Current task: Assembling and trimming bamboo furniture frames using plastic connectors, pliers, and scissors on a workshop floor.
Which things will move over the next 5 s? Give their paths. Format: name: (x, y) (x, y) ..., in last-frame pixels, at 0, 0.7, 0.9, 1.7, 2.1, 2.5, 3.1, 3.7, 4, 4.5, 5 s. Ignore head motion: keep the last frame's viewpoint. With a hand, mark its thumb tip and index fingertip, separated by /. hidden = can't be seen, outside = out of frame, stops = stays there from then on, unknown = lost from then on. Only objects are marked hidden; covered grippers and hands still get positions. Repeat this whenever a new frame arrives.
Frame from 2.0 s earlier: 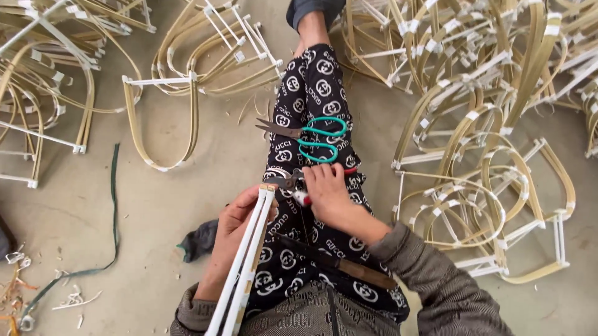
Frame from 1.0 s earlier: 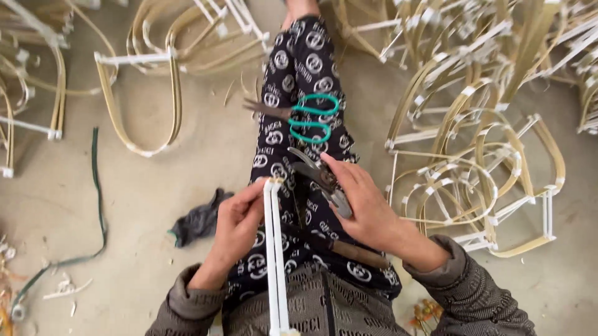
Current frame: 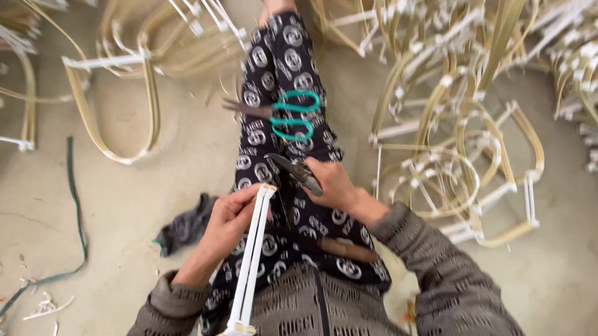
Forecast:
U-shaped bamboo frame with white crossbars: (252, 257) (219, 212) (224, 200) (229, 161) (269, 187) (293, 201) (301, 244) (285, 244) (300, 228) (303, 258) (269, 215)
wooden-handled knife: (322, 244) (322, 244) (322, 244) hidden hidden (350, 269) (335, 279) (300, 253) (283, 241) (280, 249) (296, 224)
left hand: (258, 193)/(267, 180) (185, 126)/(196, 97) (220, 143)/(220, 106) (226, 205)/(238, 195) (245, 211)/(256, 204) (261, 217)/(274, 215) (267, 224)/(281, 221) (251, 256)/(263, 256) (260, 240)/(271, 241) (258, 247)/(267, 248) (256, 245)/(266, 246)
right hand: (306, 187)/(308, 172) (259, 201)/(248, 177) (252, 175)/(247, 164) (284, 237)/(280, 210) (295, 231)/(284, 215) (301, 215)/(278, 209) (289, 245)/(280, 220) (289, 254)/(283, 248) (282, 252)/(276, 228) (277, 259)/(268, 236) (291, 236)/(282, 226)

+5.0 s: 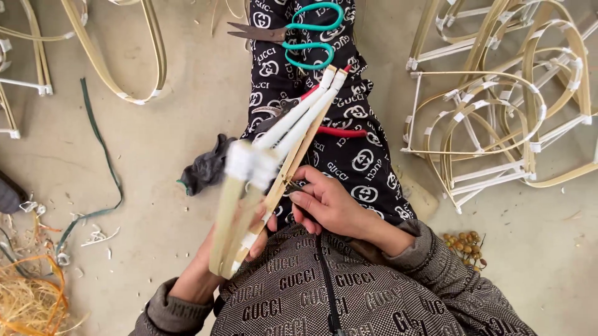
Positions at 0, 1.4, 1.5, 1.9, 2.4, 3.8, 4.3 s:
U-shaped bamboo frame with white crossbars: (271, 173) (291, 211) (311, 207) (308, 223) (303, 246) (367, 237) (329, 260)
wooden-handled knife: (295, 188) (300, 209) (300, 211) (312, 245) (326, 221) (323, 248) (349, 247)
left hand: (258, 206)/(270, 206) (254, 229)/(270, 221) (260, 219)/(276, 211) (264, 225)/(278, 217) (244, 258)/(257, 251) (282, 221)/(301, 215) (262, 239)/(282, 234)
right hand: (294, 196)/(285, 184) (291, 219)/(287, 201) (291, 213)/(288, 194) (286, 226)/(277, 205) (310, 202)/(304, 197) (302, 229)/(296, 204) (322, 205)/(313, 185)

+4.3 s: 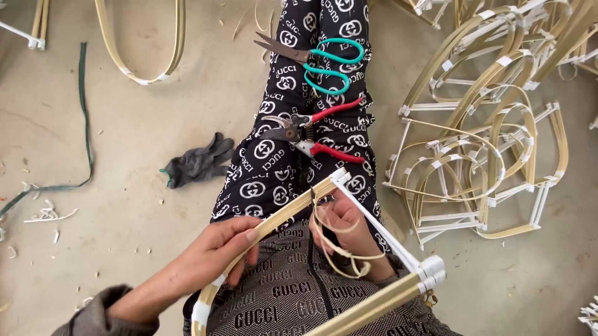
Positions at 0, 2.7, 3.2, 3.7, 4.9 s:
U-shaped bamboo frame with white crossbars: (318, 261) hidden (187, 68) (220, 17) (222, 167)
wooden-handled knife: (336, 252) hidden (331, 139) (350, 164) (292, 185)
right hand: (318, 208)/(310, 188) (302, 132)/(290, 98) (298, 79)/(299, 49) (335, 97)/(312, 64) (290, 179)/(265, 175)

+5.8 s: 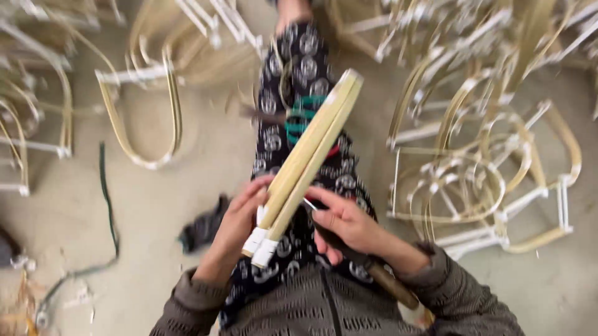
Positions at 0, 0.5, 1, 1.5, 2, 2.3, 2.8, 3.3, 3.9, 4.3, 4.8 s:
U-shaped bamboo frame with white crossbars: (304, 163) (322, 211) (307, 263) (383, 246) (376, 238) (362, 251) (377, 243) (364, 255) (342, 268) (347, 262) (329, 288)
wooden-handled knife: (360, 259) (344, 278) (323, 237) (322, 274) (314, 274) (335, 264) (316, 279) (324, 277) (346, 273) (315, 267) (331, 272)
left hand: (261, 193)/(274, 182) (275, 207)/(289, 201) (254, 247)/(268, 240) (287, 225)/(303, 226) (278, 222)/(292, 220) (271, 239)/(285, 237) (279, 229)/(295, 231) (271, 243)/(287, 242) (280, 249)/(291, 264) (285, 244)/(285, 267) (269, 275)/(280, 288)
right hand: (319, 215)/(302, 191) (296, 240)/(284, 219) (311, 225)/(302, 215) (312, 254)/(304, 227) (300, 253)/(295, 225) (316, 242)/(309, 224) (304, 257)/(296, 228) (304, 257)/(297, 243) (325, 238)/(322, 223) (304, 269)/(303, 238) (316, 258)/(316, 242)

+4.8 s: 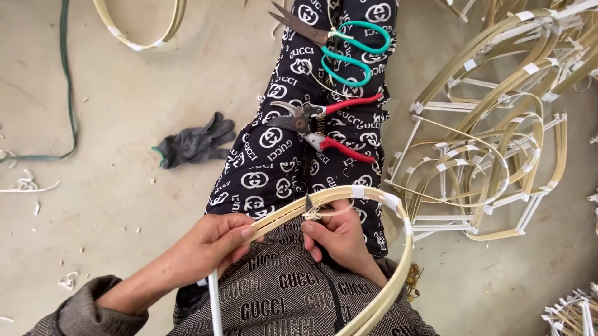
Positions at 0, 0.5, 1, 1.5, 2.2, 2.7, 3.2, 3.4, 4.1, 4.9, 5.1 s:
U-shaped bamboo frame with white crossbars: (318, 261) (328, 260) (296, 269) (261, 235) (257, 257) (243, 263) (221, 248) (209, 215) (159, 172) (206, 211) (227, 220)
wooden-handled knife: (320, 243) (303, 241) (308, 240) (321, 246) (283, 227) (290, 232) (307, 227) (302, 214) (314, 223) (329, 235) (315, 232)
left hand: (253, 229)/(260, 246) (260, 226)/(268, 240) (224, 255)/(236, 269) (261, 210)/(274, 206) (239, 242)/(253, 236) (212, 261)/(225, 251) (211, 240)/(221, 233) (231, 227)/(236, 220) (236, 208)/(268, 187) (253, 185)/(264, 176) (249, 184)/(260, 174)
right hand: (309, 224)/(311, 206) (291, 235)/(295, 249) (299, 230)/(299, 216) (283, 210)/(284, 193) (280, 240)/(274, 217) (286, 251)/(279, 228) (295, 231)/(283, 207) (288, 231)/(305, 189) (284, 139)/(283, 111) (302, 181)/(271, 169) (294, 197)/(281, 195)

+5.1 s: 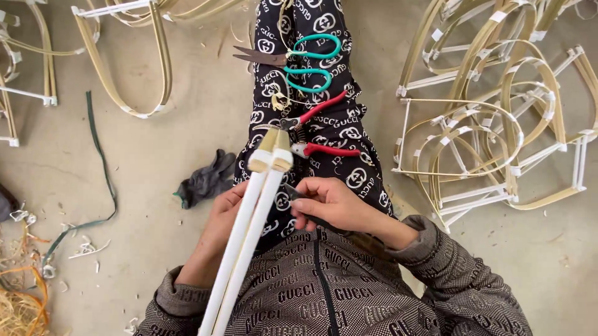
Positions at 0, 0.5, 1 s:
U-shaped bamboo frame with white crossbars: (248, 229) (275, 233) (277, 234)
wooden-handled knife: (327, 225) (347, 245) (349, 242)
right hand: (297, 196)/(290, 199) (285, 201)/(278, 176) (287, 199)/(279, 186)

